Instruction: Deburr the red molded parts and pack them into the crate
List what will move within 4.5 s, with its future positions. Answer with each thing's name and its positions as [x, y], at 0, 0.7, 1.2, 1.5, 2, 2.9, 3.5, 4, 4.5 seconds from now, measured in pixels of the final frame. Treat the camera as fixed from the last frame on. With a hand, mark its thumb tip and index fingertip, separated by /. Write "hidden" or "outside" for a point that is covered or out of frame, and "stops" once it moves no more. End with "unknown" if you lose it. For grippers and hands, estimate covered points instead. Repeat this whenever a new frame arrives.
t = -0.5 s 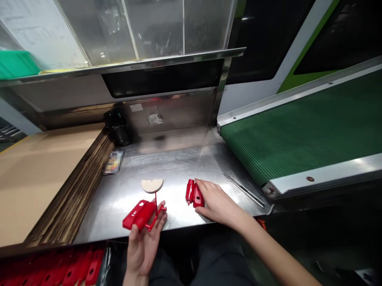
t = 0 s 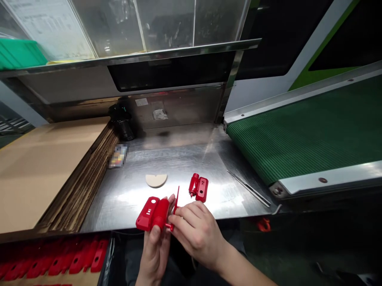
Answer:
red molded plastic housing: [153, 214] [154, 224] [156, 226] [156, 229] [154, 229] [186, 247] [209, 261] [193, 253] [187, 263]
red plastic runner sprue: [174, 211] [174, 239] [173, 262] [172, 267] [177, 271] hidden hidden hidden hidden
left hand: [155, 221]/[163, 205] [157, 250]/[162, 205] [159, 256]/[164, 207] [157, 261]/[163, 206] [152, 261]/[163, 207] unknown
right hand: [171, 224]/[169, 222] [166, 245]/[169, 251] [165, 252]/[170, 257] [168, 254]/[169, 264] [171, 249]/[172, 266] unknown

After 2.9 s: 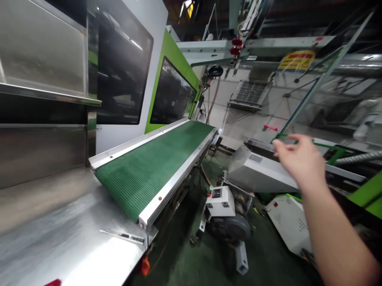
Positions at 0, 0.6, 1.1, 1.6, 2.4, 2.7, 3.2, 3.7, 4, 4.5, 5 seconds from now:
metal deburring knife: [124, 236] [124, 236] [124, 236] [124, 236] [107, 247] outside hidden hidden hidden hidden hidden

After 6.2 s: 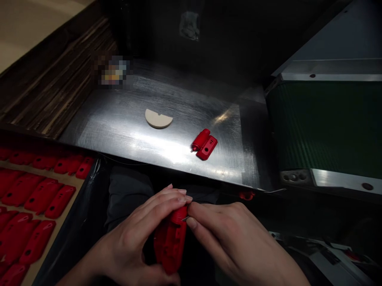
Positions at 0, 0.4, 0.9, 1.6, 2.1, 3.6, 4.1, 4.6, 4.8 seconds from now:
red molded plastic housing: [170, 239] [171, 229] [170, 212] [151, 185] [135, 159] [140, 154] [141, 153] [141, 155] [144, 155]
metal deburring knife: [186, 218] [199, 193] [211, 187] [228, 173] [234, 142] [239, 156] stops
beige half-round pad: [158, 119] [158, 119] [158, 119] [158, 119] [158, 119] [163, 162] [162, 153] [163, 166] [168, 153]
left hand: outside/[183, 201] [180, 274]/[182, 195] [179, 264]/[168, 179] [144, 202]/[149, 162] [132, 166]/[130, 144] [150, 162]/[133, 144] [154, 164]/[134, 144] stops
right hand: [189, 221]/[192, 234] [194, 200]/[194, 220] [207, 190]/[201, 200] [223, 175]/[218, 168] [233, 146]/[239, 135] [164, 171]/[164, 159] [164, 167]/[166, 154] [166, 172]/[165, 161] [168, 166]/[169, 159]

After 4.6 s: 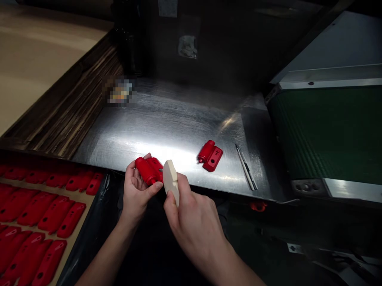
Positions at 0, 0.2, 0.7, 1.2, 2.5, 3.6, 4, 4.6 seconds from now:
red molded plastic housing: [150, 171] [152, 171] [150, 171] [151, 171] [147, 170] [144, 150] stops
red molded plastic housing: [210, 156] [210, 156] [210, 156] [210, 156] [210, 156] [210, 156] [212, 162] [173, 205]
beige half-round pad: [171, 181] [176, 167] [171, 180] [174, 173] [175, 144] stops
left hand: [162, 180]/[143, 160] [163, 182]/[142, 160] [162, 182]/[142, 160] [162, 182]/[142, 160] [148, 177]/[140, 158] [127, 184]/[128, 185] [170, 189]/[170, 179] [162, 245]/[165, 170]
right hand: [174, 188]/[173, 176] [176, 182]/[177, 173] [173, 187]/[173, 172] [175, 189]/[175, 174] [172, 162]/[179, 148] [181, 160]/[180, 150] [204, 176]/[222, 144] [199, 199]/[203, 160]

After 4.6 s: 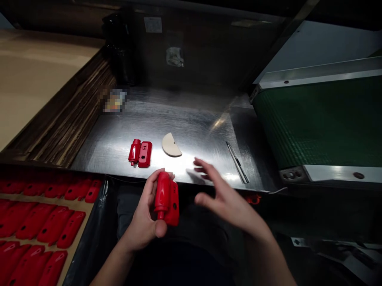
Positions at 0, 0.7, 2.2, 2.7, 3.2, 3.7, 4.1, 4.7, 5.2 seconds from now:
red molded plastic housing: [167, 199] [167, 200] [173, 218] [172, 219] [173, 225] [177, 226] [177, 221] [176, 215] [177, 213]
metal deburring knife: [238, 163] [223, 159] [183, 199] [182, 202] [184, 207] [187, 209] [202, 188] [193, 190] [192, 189]
left hand: [157, 234]/[161, 170] [182, 232]/[165, 177] [187, 261]/[177, 187] [186, 255]/[177, 189] [185, 262]/[179, 194] [184, 258]/[182, 196] [183, 243]/[182, 193] [186, 257]/[182, 187] [184, 241]/[183, 186]
right hand: [192, 194]/[195, 159] [219, 163]/[215, 157] [184, 201]/[186, 213] [183, 204]/[188, 214] [184, 210]/[193, 225] [188, 210]/[199, 222] [190, 192]/[195, 199] [190, 193]/[189, 197] [184, 193]/[190, 198]

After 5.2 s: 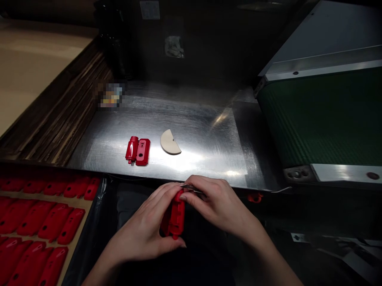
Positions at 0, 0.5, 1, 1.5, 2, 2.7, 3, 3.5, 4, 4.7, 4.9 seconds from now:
red molded plastic housing: [175, 214] [173, 215] [172, 217] [172, 221] [170, 222] [169, 224] [170, 228] [170, 226] [172, 227] [176, 221] [176, 218]
metal deburring knife: [191, 189] [190, 188] [189, 193] [189, 194] [190, 196] [191, 199] [190, 202] [194, 199] [189, 209] [189, 205] [189, 203]
left hand: [182, 242]/[182, 186] [181, 250]/[179, 186] [179, 252]/[179, 187] [178, 259]/[180, 192] [177, 257]/[179, 194] [177, 259]/[178, 194] [175, 273]/[180, 198] [175, 261]/[178, 197] [178, 261]/[179, 198] [182, 261]/[182, 194] [184, 254]/[183, 189]
right hand: [182, 194]/[189, 199] [184, 197]/[193, 199] [184, 197]/[190, 201] [182, 202]/[190, 201] [180, 202]/[190, 202] [183, 202]/[190, 204] [181, 208]/[190, 207] [187, 201]/[193, 207] [194, 211]/[190, 212] [193, 208]/[191, 208] [195, 206]/[192, 207]

